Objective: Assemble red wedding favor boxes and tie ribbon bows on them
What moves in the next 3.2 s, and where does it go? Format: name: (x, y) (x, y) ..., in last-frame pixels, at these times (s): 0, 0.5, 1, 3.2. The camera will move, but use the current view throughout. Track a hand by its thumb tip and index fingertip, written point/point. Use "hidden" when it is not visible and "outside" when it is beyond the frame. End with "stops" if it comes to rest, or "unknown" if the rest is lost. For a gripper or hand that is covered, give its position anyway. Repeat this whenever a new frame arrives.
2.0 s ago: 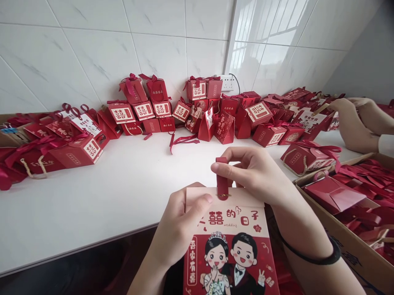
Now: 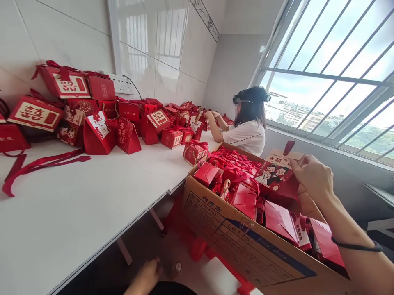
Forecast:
red favor box with cartoon bride and groom: (280, 175) (283, 183) (259, 168) hidden
right hand: (291, 162)/(296, 166) (287, 168)/(286, 168) (262, 150)/(265, 152) unknown

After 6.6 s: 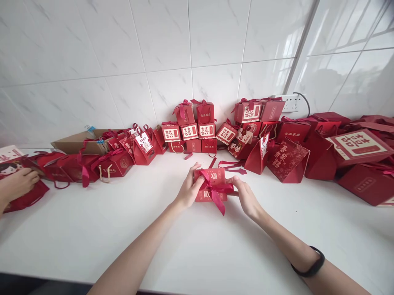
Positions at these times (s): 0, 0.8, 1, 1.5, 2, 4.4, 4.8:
red hexagonal favor box with ribbon bow: (211, 184) (218, 175) (221, 177) (220, 176) (225, 176) (211, 186) (205, 188)
left hand: (203, 174)/(201, 165) (210, 182)/(202, 184) (212, 184)/(203, 181) (214, 189)/(207, 197) (204, 169)/(202, 181) (216, 180)/(202, 164) (218, 186)/(205, 166)
right hand: (232, 174)/(226, 189) (230, 171)/(234, 179) (231, 169)/(235, 177) (229, 170)/(237, 178) (232, 169)/(237, 175) (227, 174)/(232, 181) unknown

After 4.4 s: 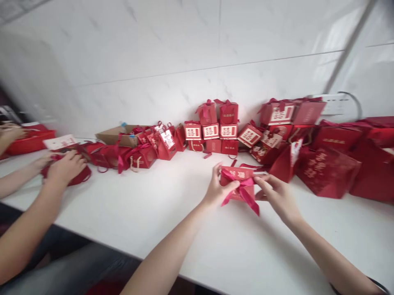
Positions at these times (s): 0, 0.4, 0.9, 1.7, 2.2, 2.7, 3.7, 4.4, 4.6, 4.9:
red hexagonal favor box with ribbon bow: (238, 185) (240, 185) (236, 182) (230, 177) (229, 177) (228, 176) (238, 182) (240, 180) stops

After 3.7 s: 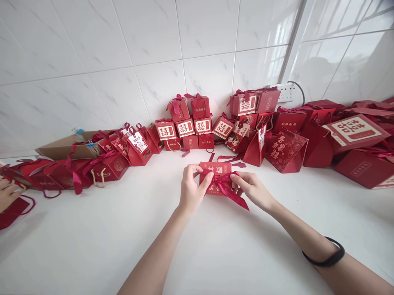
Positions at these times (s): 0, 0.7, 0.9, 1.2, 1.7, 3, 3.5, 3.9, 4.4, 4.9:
left hand: (209, 173)/(202, 172) (209, 175)/(205, 178) (207, 174)/(203, 179) (208, 174)/(202, 181) (208, 173)/(199, 183) (211, 174)/(196, 183) (214, 174)/(199, 165) (214, 175)/(201, 162) (215, 175)/(201, 165) (215, 176)/(201, 165)
right hand: (229, 172)/(236, 187) (232, 170)/(236, 185) (232, 169)/(236, 185) (234, 167)/(237, 184) (233, 166)/(238, 182) (222, 194)/(225, 202) (219, 199)/(222, 206) (219, 201)/(222, 206) (216, 204)/(219, 212) (217, 205)/(220, 216)

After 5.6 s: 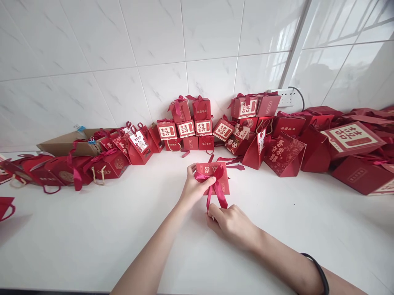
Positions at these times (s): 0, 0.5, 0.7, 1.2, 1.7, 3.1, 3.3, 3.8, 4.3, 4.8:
left hand: (214, 177)/(201, 166) (221, 180)/(204, 168) (220, 179)/(204, 166) (205, 172)/(200, 178) (203, 171)/(200, 176) (216, 177)/(201, 167) (215, 178)/(200, 170) (211, 176)/(198, 175) (212, 178)/(209, 176) (208, 177)/(212, 178)
right hand: (212, 212)/(215, 222) (224, 165)/(243, 179) (228, 167)/(238, 180) (233, 166)/(237, 180) (234, 168)/(240, 185) (237, 164)/(238, 179) (238, 163)/(238, 176) (228, 196)/(227, 159) stops

